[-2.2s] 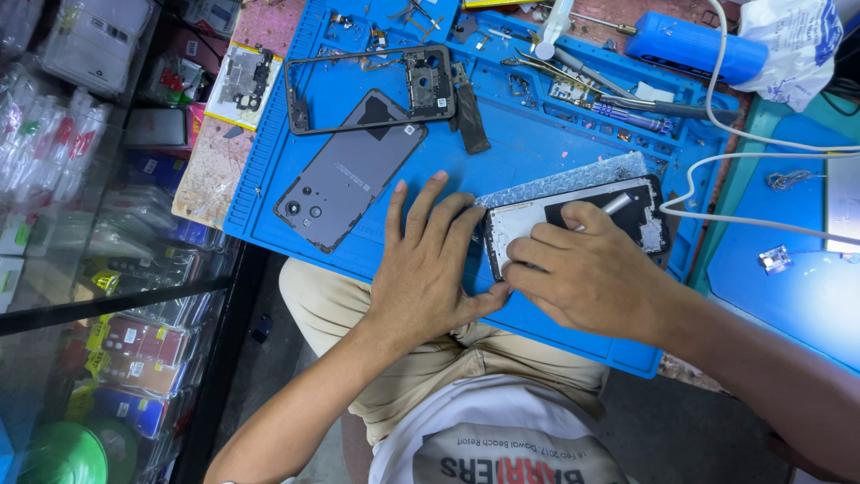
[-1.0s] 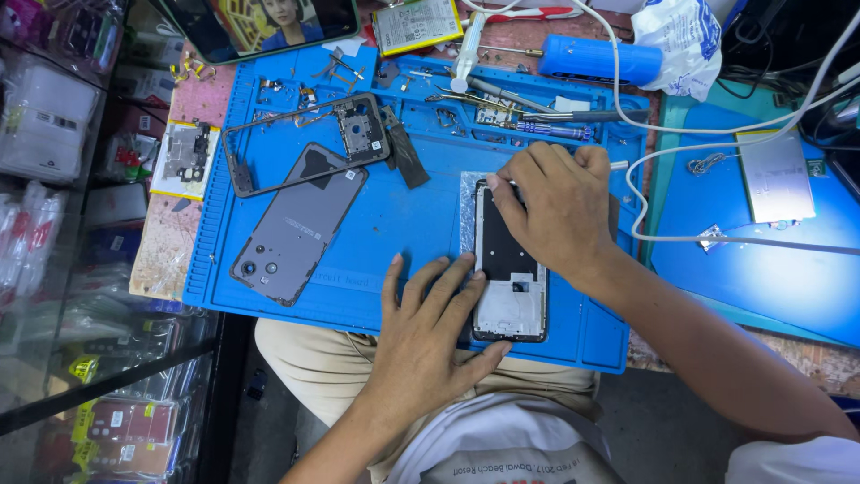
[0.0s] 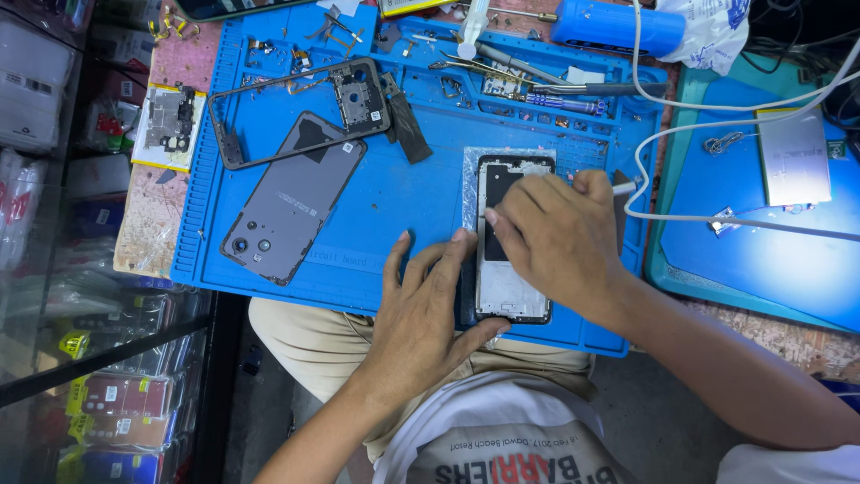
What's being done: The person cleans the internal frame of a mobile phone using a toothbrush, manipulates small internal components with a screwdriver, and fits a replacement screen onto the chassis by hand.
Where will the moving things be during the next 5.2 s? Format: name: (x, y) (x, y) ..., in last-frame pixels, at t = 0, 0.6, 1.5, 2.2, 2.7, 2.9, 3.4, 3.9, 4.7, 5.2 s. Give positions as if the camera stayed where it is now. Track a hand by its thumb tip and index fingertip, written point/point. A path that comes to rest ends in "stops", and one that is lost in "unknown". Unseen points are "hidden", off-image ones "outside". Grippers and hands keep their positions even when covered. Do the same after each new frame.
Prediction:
phone chassis with silver and black inner plate: (513, 239) (512, 231) (502, 260) (502, 260) (502, 260) (502, 260) (527, 242) (402, 178) (320, 172) (324, 181)
slim silver craft knife: (575, 200) (554, 267) (592, 170) (599, 161) stops
blue electric rotary tool with thin metal shaft: (618, 27) (618, 27) (618, 27) (618, 27) (618, 27) (601, 43) (701, 4) outside (537, 302) (520, 337)
left hand: (508, 333)/(455, 233) (497, 333)/(485, 256) (410, 260)/(406, 216) (480, 265)/(447, 193) (491, 282)/(449, 209) (540, 303)/(468, 211) (527, 251)/(505, 201) (356, 177)/(408, 148) (263, 206)/(332, 130) (271, 215)/(328, 137)
right hand: (491, 216)/(509, 219) (486, 317)/(496, 308) (540, 212)/(537, 180) (573, 38)/(586, 29) outside (564, 81)/(583, 26) (644, 37)/outside (661, 40)/outside (529, 322)/(525, 249) (520, 354)/(515, 285)

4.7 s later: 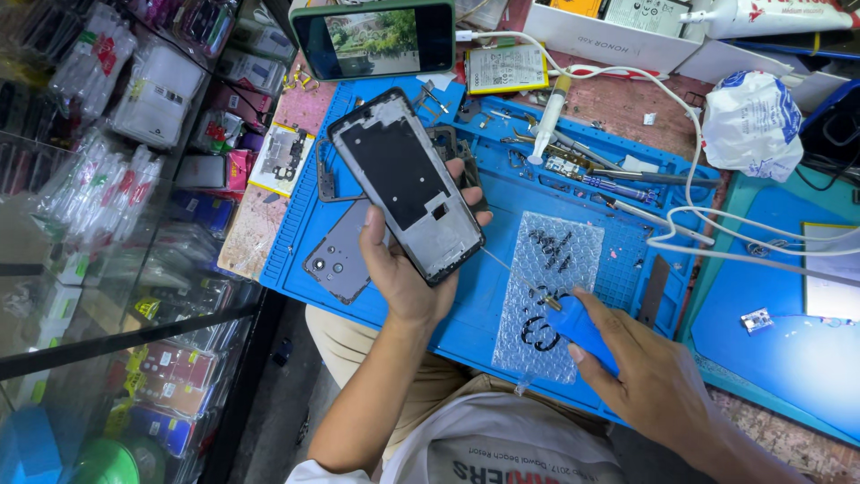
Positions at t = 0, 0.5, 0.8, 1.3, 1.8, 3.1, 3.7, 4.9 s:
phone chassis with silver and black inner plate: (406, 187) (407, 195) (407, 198) (399, 202) (397, 208) (479, 231) (485, 236) (493, 243)
blue electric rotary tool with thin metal shaft: (589, 336) (570, 365) (563, 370) (562, 366) (567, 365) (632, 390) stops
left hand: (362, 208)/(428, 154) (366, 217)/(423, 159) (359, 221)/(424, 158) (350, 226)/(417, 164) (342, 226)/(419, 168) (440, 216)/(519, 213) (445, 211)/(521, 219) (455, 217)/(531, 228)
right hand: (571, 356)/(578, 287) (558, 384)/(564, 318) (550, 387)/(557, 324) (548, 383)/(555, 319) (553, 380)/(561, 317) (617, 410)/(629, 343) (614, 407)/(626, 343) (613, 403)/(627, 342)

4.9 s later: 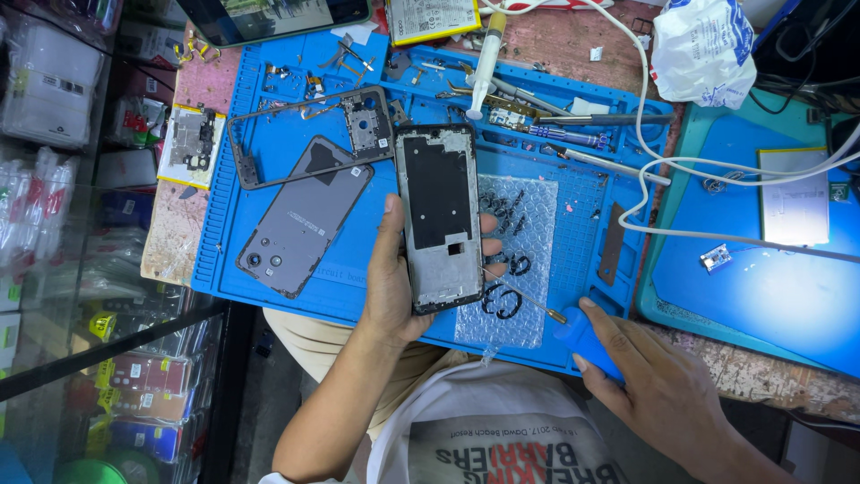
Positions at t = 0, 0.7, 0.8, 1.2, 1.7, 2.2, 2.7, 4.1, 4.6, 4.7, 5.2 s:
phone chassis with silver and black inner plate: (439, 218) (436, 222) (437, 223) (446, 233) (451, 249) (452, 259) (459, 271) (467, 315) (462, 267) (455, 257) (397, 225)
blue electric rotary tool with thin metal shaft: (595, 347) (594, 346) (594, 346) (595, 344) (596, 340) (596, 339) (598, 338) (603, 331) (598, 349) (598, 356) (581, 376)
left hand: (385, 199)/(472, 199) (380, 206)/(473, 204) (382, 208)/(473, 205) (392, 213)/(482, 214) (400, 235)/(483, 233) (403, 250)/(482, 239) (409, 259)/(489, 252) (418, 296)/(495, 291) (408, 252)/(500, 258) (398, 245)/(497, 244) (337, 245)/(420, 190)
right hand: (579, 367)/(587, 303) (578, 368)/(587, 305) (577, 368)/(587, 304) (577, 365)/(589, 300) (580, 363)/(592, 298) (578, 361)/(592, 299) (581, 359)/(596, 297) (585, 347)/(606, 287) (579, 365)/(597, 303) (582, 374)/(598, 310) (565, 393)/(580, 329)

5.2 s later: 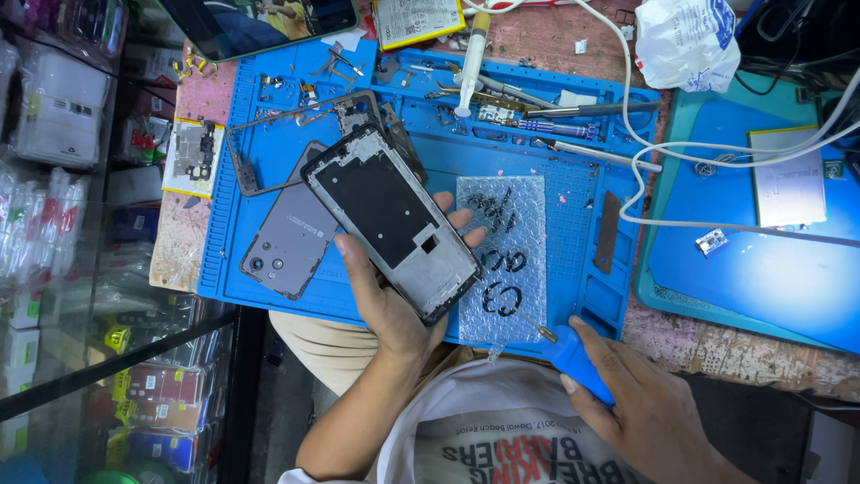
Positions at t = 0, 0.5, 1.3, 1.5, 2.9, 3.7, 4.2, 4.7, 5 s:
phone chassis with silver and black inner plate: (391, 223) (370, 224) (447, 283) (450, 284) (401, 241) (485, 234) (515, 205) stops
blue electric rotary tool with thin metal shaft: (582, 367) (539, 398) (622, 323) (621, 321) (529, 302) (623, 311) (619, 331) (625, 333) (625, 328)
left hand: (332, 244)/(412, 188) (323, 254)/(391, 185) (393, 266)/(479, 252) (400, 262)/(480, 253) (385, 275)/(421, 177) (506, 251)/(466, 216) (587, 316)/(612, 273) (605, 288)/(606, 283) (601, 245)/(593, 236)
right hand: (568, 384)/(579, 320) (530, 421)/(531, 353) (604, 341)/(621, 274) (602, 340)/(618, 272) (528, 314)/(513, 253) (647, 272)/(567, 263) (619, 279)/(581, 315) (617, 278)/(584, 297) (630, 279)/(563, 302)

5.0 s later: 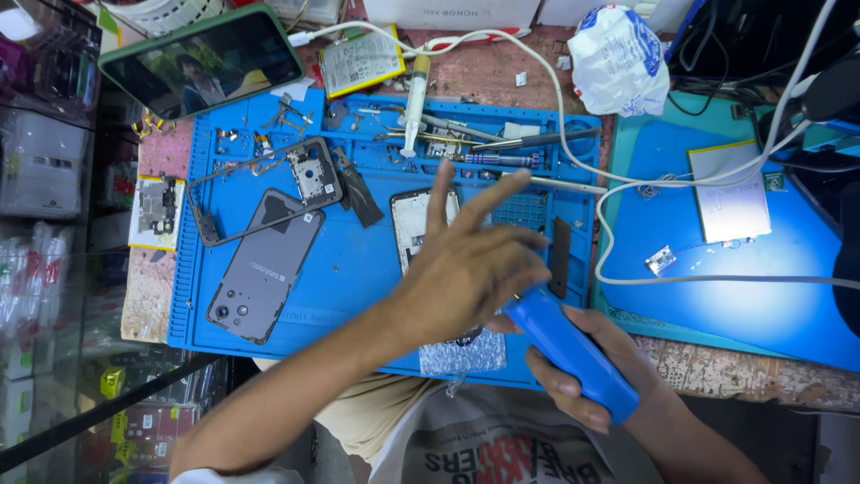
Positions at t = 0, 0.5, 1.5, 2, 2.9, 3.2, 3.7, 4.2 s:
phone chassis with silver and black inner plate: (427, 249) (427, 249) (397, 271) (374, 309) (374, 309) (401, 279) (395, 251) (328, 268)
blue electric rotary tool with thin metal shaft: (571, 354) (610, 339) (571, 299) (528, 306) (589, 304) (602, 308) (586, 322) (560, 357)
left hand: (533, 278)/(526, 268) (481, 59)/(501, 33) (424, 264)/(353, 202) (479, 241)/(524, 246) (450, 221)/(411, 149) (439, 286)/(372, 212) (397, 247)/(404, 224) (296, 236)/(386, 193)
right hand: (572, 304)/(512, 332) (615, 292)/(541, 294) (573, 306)/(536, 279) (505, 325)/(531, 236) (563, 310)/(567, 259) (579, 313)/(583, 262) (580, 336)/(575, 266) (550, 380)/(545, 314)

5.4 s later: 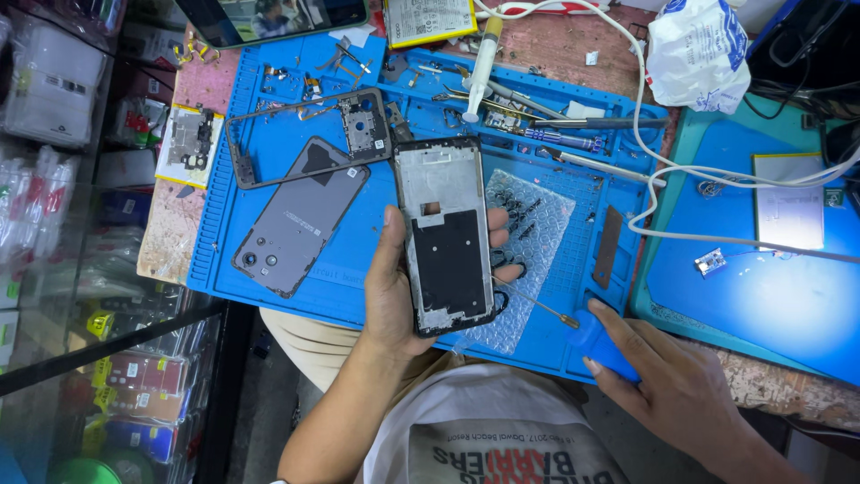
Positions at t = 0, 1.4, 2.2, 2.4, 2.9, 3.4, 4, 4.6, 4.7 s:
phone chassis with silver and black inner plate: (445, 235) (460, 269) (422, 251) (454, 249) (468, 238) (463, 256) (463, 256) (500, 254) (498, 253)
slim silver craft knife: (605, 167) (605, 167) (605, 167) (605, 167) (605, 167) (605, 167) (533, 166) (522, 146) (517, 150)
blue electric rotary tool with thin metal shaft: (607, 350) (608, 328) (613, 353) (635, 298) hidden hidden (588, 48) stops
left hand: (384, 210)/(474, 194) (400, 241)/(483, 228) (371, 256)/(435, 207) (410, 240)/(475, 217) (490, 262)/(444, 198) (484, 320)/(419, 250) (467, 353)/(447, 270) (484, 349)/(478, 292) (485, 350)/(476, 294)
right hand: (588, 369)/(593, 304) (591, 351)/(597, 283) (594, 368)/(614, 300) (609, 323)/(634, 251) unknown

